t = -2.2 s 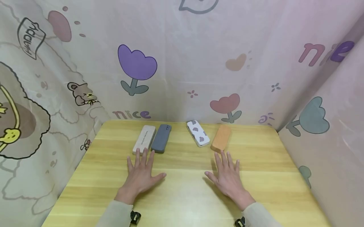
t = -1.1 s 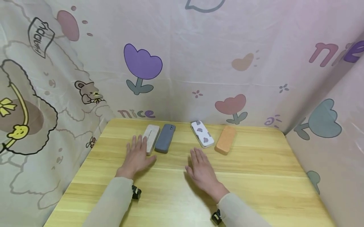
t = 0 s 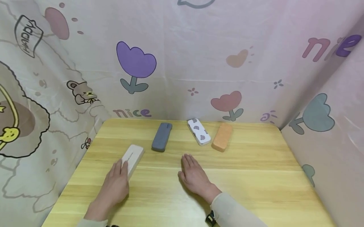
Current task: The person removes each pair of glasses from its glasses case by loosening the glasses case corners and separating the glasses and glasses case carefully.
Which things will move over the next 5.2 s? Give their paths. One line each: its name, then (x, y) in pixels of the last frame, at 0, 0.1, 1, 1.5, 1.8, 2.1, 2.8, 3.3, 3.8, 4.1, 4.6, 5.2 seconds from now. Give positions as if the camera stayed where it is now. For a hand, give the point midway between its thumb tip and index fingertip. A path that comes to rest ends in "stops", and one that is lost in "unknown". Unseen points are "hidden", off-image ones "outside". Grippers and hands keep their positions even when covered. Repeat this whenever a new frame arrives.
white glasses case with lettering: (130, 160) (130, 165) (183, 174) (189, 172) stops
left hand: (120, 172) (120, 178) (169, 176) (171, 176) (171, 175) stops
right hand: (178, 165) (178, 166) (186, 177) (195, 175) (193, 175) (193, 174) (191, 175) (192, 175) (192, 173) (192, 173) (193, 173) (197, 160)

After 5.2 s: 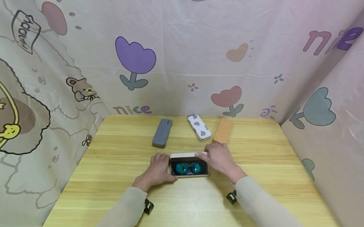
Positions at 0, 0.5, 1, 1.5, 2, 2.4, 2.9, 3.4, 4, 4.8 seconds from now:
blue mirrored sunglasses: (188, 168) (188, 168) (188, 168) (188, 168) (186, 167) (186, 167) (188, 166) (202, 165) (229, 162) (245, 156)
right hand: (197, 156) (200, 154) (206, 166) (188, 167) (188, 167) (189, 167) (190, 167) (205, 167) (231, 161) (247, 154)

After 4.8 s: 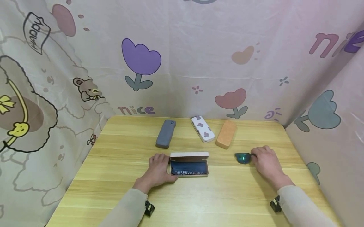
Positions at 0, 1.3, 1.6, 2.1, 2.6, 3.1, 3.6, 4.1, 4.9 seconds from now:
blue mirrored sunglasses: (249, 158) (274, 158) stops
right hand: (251, 156) (277, 155) (259, 146) (215, 146) (197, 153) (195, 158) (195, 162) (195, 165) (195, 167)

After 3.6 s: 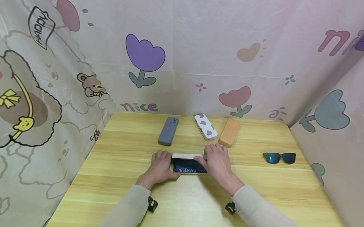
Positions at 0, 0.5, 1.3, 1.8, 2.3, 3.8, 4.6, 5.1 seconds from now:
white glasses case with lettering: (191, 164) (191, 164) (191, 164) (191, 164) (191, 164) (178, 158) (148, 158) (131, 147)
left hand: (172, 168) (172, 168) (173, 168) (173, 168) (173, 168) (181, 169) (150, 166) (132, 152)
right hand: (197, 160) (198, 163) (197, 165) (198, 169) (197, 171) (186, 164) (182, 169) (185, 168)

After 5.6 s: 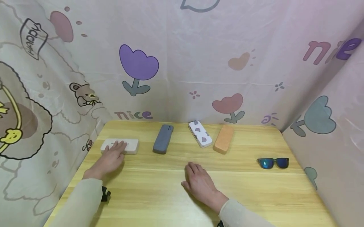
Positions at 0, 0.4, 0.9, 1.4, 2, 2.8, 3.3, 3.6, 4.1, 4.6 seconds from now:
gray-blue glasses case: (163, 139) (163, 139) (163, 139) (164, 138) (168, 141) (183, 164) (187, 177) stops
left hand: (119, 149) (119, 143) (124, 139) (159, 142) (159, 147) (173, 168) (174, 179) (173, 180) stops
right hand: (180, 176) (182, 176) (184, 171) (181, 167) (183, 167) (187, 166) (192, 181) stops

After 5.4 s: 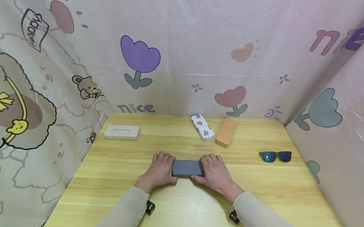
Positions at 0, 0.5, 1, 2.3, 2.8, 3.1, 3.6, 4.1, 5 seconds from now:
gray-blue glasses case: (189, 168) (189, 168) (190, 168) (190, 167) (191, 166) (193, 165) (193, 163) stops
right hand: (193, 171) (193, 171) (194, 170) (194, 169) (194, 166) (196, 159) (197, 155) (197, 154) (191, 164)

